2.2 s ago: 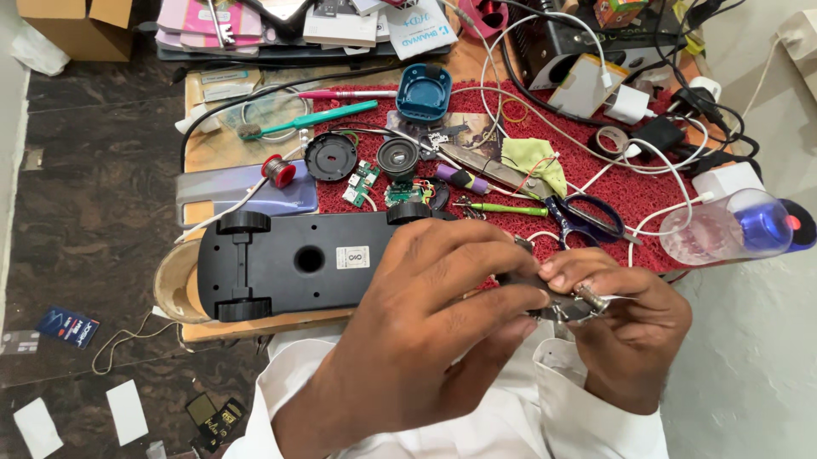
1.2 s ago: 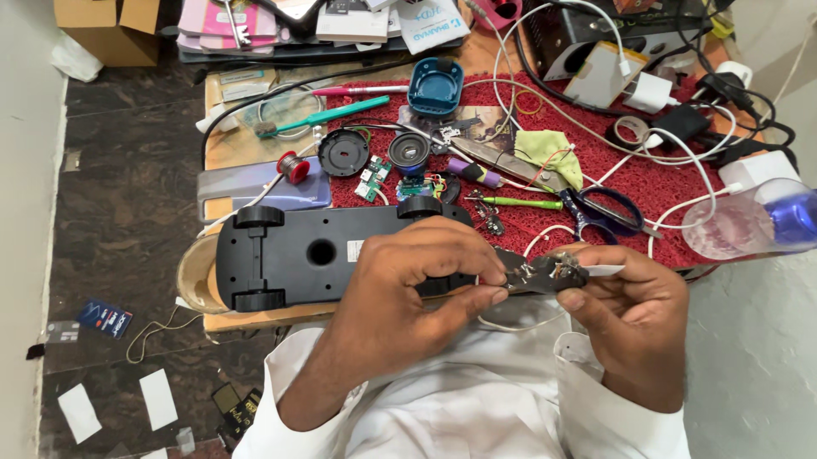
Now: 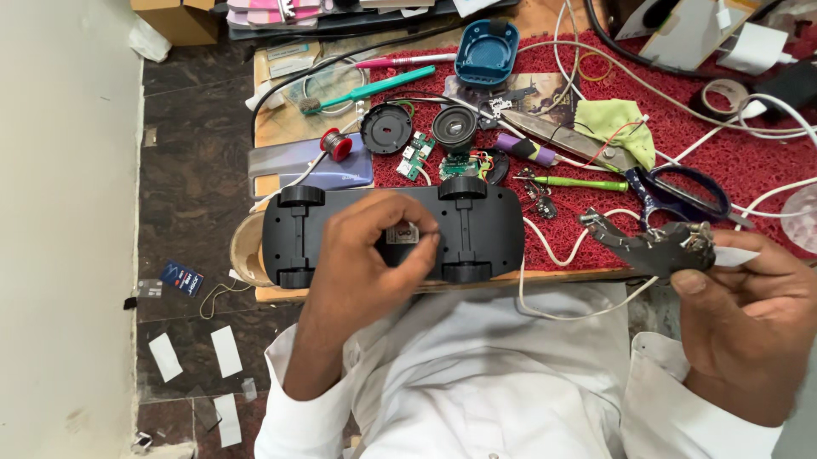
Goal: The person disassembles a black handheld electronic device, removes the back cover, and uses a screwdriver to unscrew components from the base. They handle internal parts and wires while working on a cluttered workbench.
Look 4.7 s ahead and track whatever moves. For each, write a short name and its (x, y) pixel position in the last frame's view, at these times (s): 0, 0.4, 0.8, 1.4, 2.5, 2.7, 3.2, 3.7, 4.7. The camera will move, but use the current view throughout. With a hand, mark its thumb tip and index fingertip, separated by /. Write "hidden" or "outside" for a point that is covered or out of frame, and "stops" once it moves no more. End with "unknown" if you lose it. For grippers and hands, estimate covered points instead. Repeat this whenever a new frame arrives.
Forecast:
black magnetic piece holding screws: (656, 247) (659, 247) (659, 247) (659, 246) (673, 251) (677, 251) (680, 252) (633, 252) (538, 268)
left hand: (431, 240)/(426, 227) (441, 216)/(441, 203) (442, 219)/(439, 203) (446, 227)/(447, 220) (497, 195)/(526, 162) (495, 197)/(524, 161) (492, 194)/(509, 164) (493, 193)/(500, 165) (521, 289)/(531, 210)
right hand: (684, 276)/(704, 252) (686, 273)/(704, 251) (684, 273)/(701, 254) (684, 272)/(700, 253) (699, 273)/(715, 254) (702, 274)/(718, 258) (702, 272)/(721, 260) (669, 280)/(675, 255) (568, 302)/(582, 261)

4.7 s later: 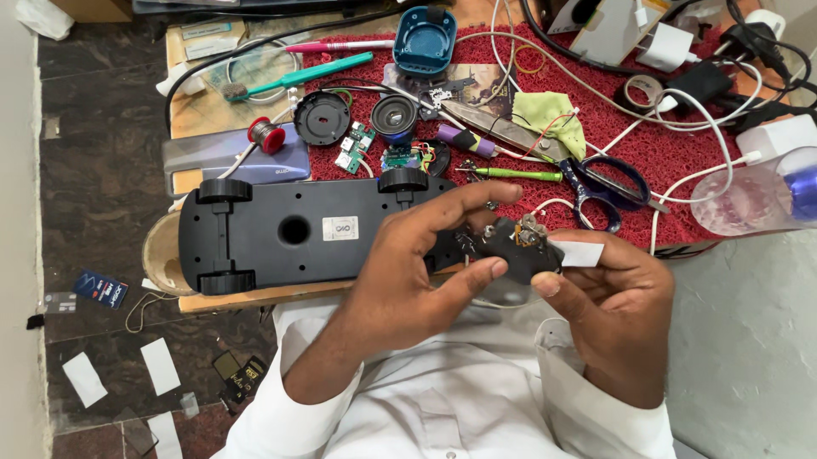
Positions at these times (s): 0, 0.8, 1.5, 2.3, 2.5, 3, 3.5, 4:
black magnetic piece holding screws: (513, 249) (512, 246) (489, 210) (494, 209) (493, 211) (513, 229) (546, 218) (514, 222)
left hand: (501, 269)/(509, 190) (503, 277)/(510, 206) (472, 230)/(449, 155) (449, 200)/(459, 161) (450, 201)/(463, 163) (471, 203)/(472, 181) (494, 257)/(485, 205) (496, 213)/(496, 190)
right hand: (541, 282)/(551, 241) (541, 240)/(564, 233) (579, 254)/(609, 212) (541, 259)/(544, 209) (536, 254)/(544, 207) (549, 253)/(559, 188) (604, 198)/(587, 178) (619, 194)/(542, 160)

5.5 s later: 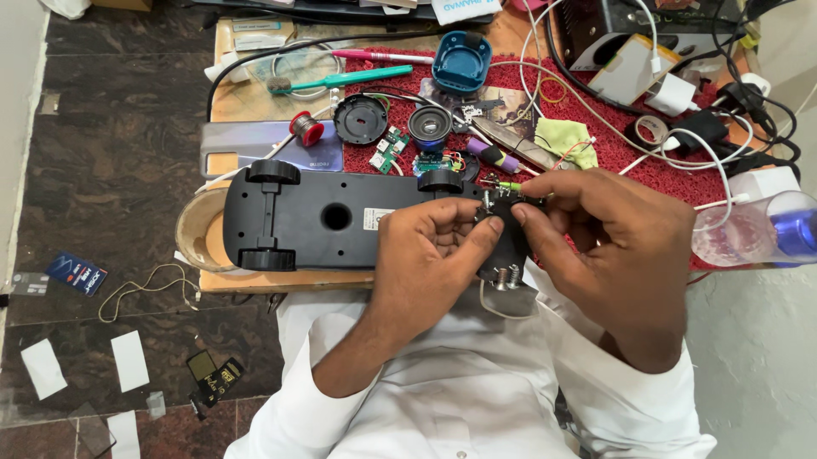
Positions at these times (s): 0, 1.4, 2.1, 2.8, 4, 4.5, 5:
black magnetic piece holding screws: (508, 237) (475, 221) (474, 219) (307, 225) (143, 282) (135, 280) (162, 229)
left hand: (495, 224)/(502, 218) (461, 212)/(466, 206) (459, 213)/(466, 208) (297, 228)/(298, 228) (109, 324)/(118, 328) (107, 323)/(117, 324) (126, 220)/(135, 224)
right hand: (525, 209)/(535, 186) (505, 226)/(507, 209) (495, 216)/(487, 201) (496, 194)/(494, 175) (490, 265)/(479, 248) (492, 266)/(481, 244) (550, 199)/(552, 175)

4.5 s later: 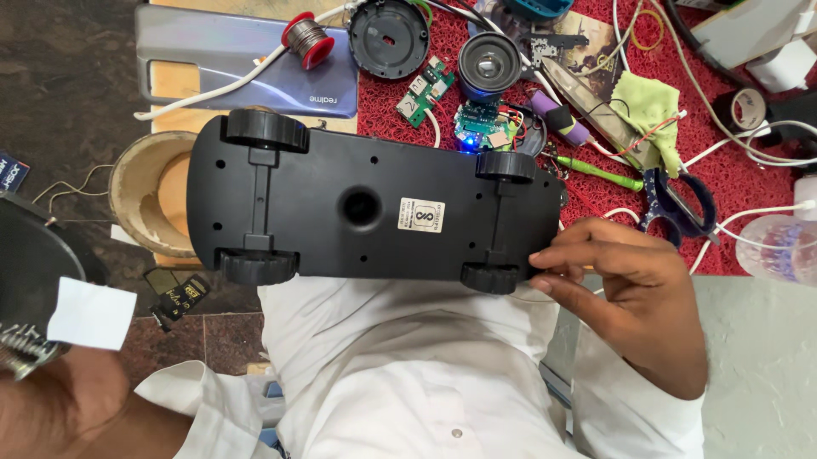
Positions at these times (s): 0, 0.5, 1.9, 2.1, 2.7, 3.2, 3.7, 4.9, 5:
black toy car: (380, 208) (380, 208) (380, 208) (380, 208) (380, 208) (380, 208) (380, 208) (360, 199) (357, 198)
black magnetic piece holding screws: (36, 280) (29, 261) outside outside outside outside stops
green screwdriver: (596, 172) (596, 172) (712, 225) (706, 244) (685, 273) (609, 277) (577, 278) (589, 306) (593, 292)
left hand: (11, 305)/(30, 305) (7, 177)/(29, 181) outside outside outside outside (455, 299)/(457, 152) (432, 272)/(458, 136) (431, 271)/(457, 135)
right hand: (542, 287)/(536, 258) (631, 204)/(648, 175) (738, 233)/(732, 229) (740, 236)/(730, 232) (677, 280)/(748, 235) (602, 292)/(647, 246) (569, 284)/(605, 265) (531, 276)/(612, 268) (542, 285)/(610, 264)

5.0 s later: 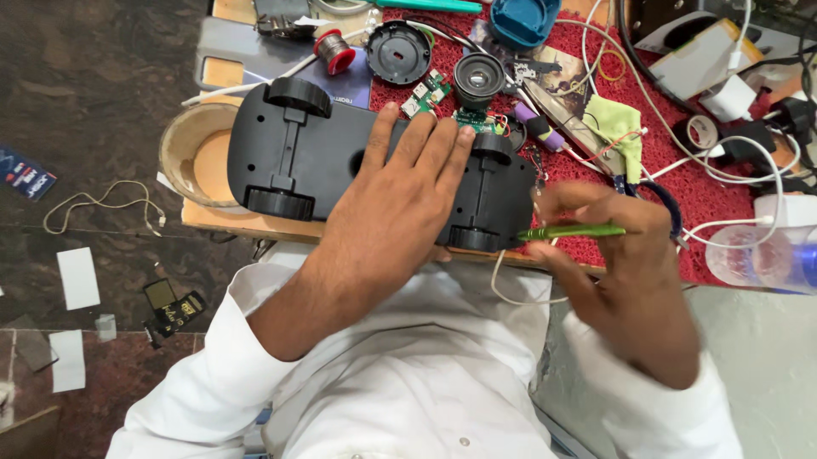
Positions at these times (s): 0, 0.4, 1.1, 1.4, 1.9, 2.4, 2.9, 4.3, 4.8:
black toy car: (380, 171) (378, 172) (387, 169) (395, 164) (411, 179) (408, 199) (405, 195) (407, 165) (414, 168)
green screwdriver: (572, 232) (574, 244) (572, 243) (569, 238) (597, 261) (574, 237) (559, 239) (563, 244) (586, 246)
left hand: (437, 249)/(462, 124) (437, 249)/(461, 130) (444, 250)/(465, 128) (443, 245)/(470, 126) (455, 251)/(484, 130) (457, 279)/(481, 144) (452, 281)/(479, 146) (461, 252)/(513, 122) (449, 247)/(510, 120)
right hand: (533, 248)/(586, 214) (533, 246)/(582, 235) (542, 236)/(583, 226) (557, 253)/(576, 235) (564, 260)/(618, 238) (544, 254)/(601, 195) (531, 243)/(575, 211) (528, 245)/(578, 223) (539, 229)/(617, 205)

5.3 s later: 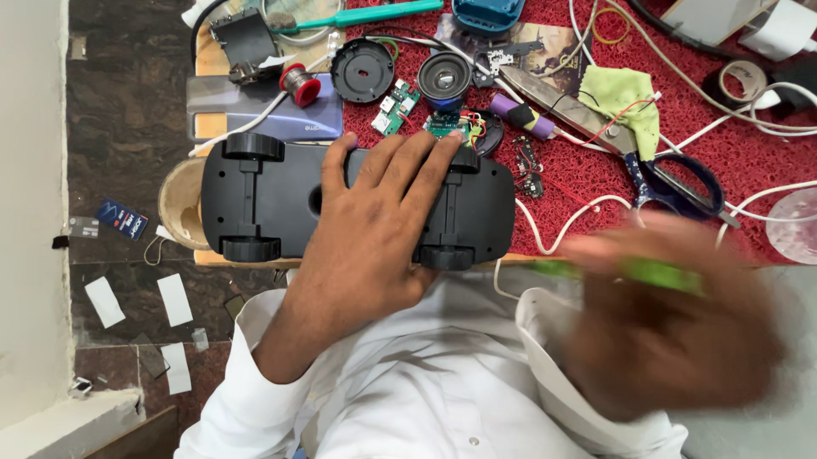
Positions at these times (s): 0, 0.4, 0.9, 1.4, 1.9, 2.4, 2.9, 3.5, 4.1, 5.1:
black toy car: (357, 204) (363, 199) (387, 199) (425, 169) (418, 178) (408, 162) (405, 165) (387, 190) (374, 189) (402, 208)
green screwdriver: (625, 270) (574, 237) (556, 221) (605, 202) (607, 214) (603, 210) (601, 213) (673, 227) (581, 182) (573, 146)
left hand: (432, 267)/(447, 134) (443, 270)/(451, 130) (454, 280)/(467, 126) (476, 258)/(487, 93) (467, 258)/(483, 101) (462, 260)/(477, 97) (457, 263)/(475, 107) (452, 265)/(491, 151) (442, 269)/(487, 148) (439, 285)/(502, 198)
right hand: (522, 221)/(556, 197) (528, 249)/(556, 173) (489, 278)/(527, 151) (511, 258)/(570, 130) (515, 264)/(570, 162) (513, 264)/(571, 167) (511, 266)/(575, 171) (702, 227)/(682, 213) outside/(721, 194) (744, 119)/(686, 178)

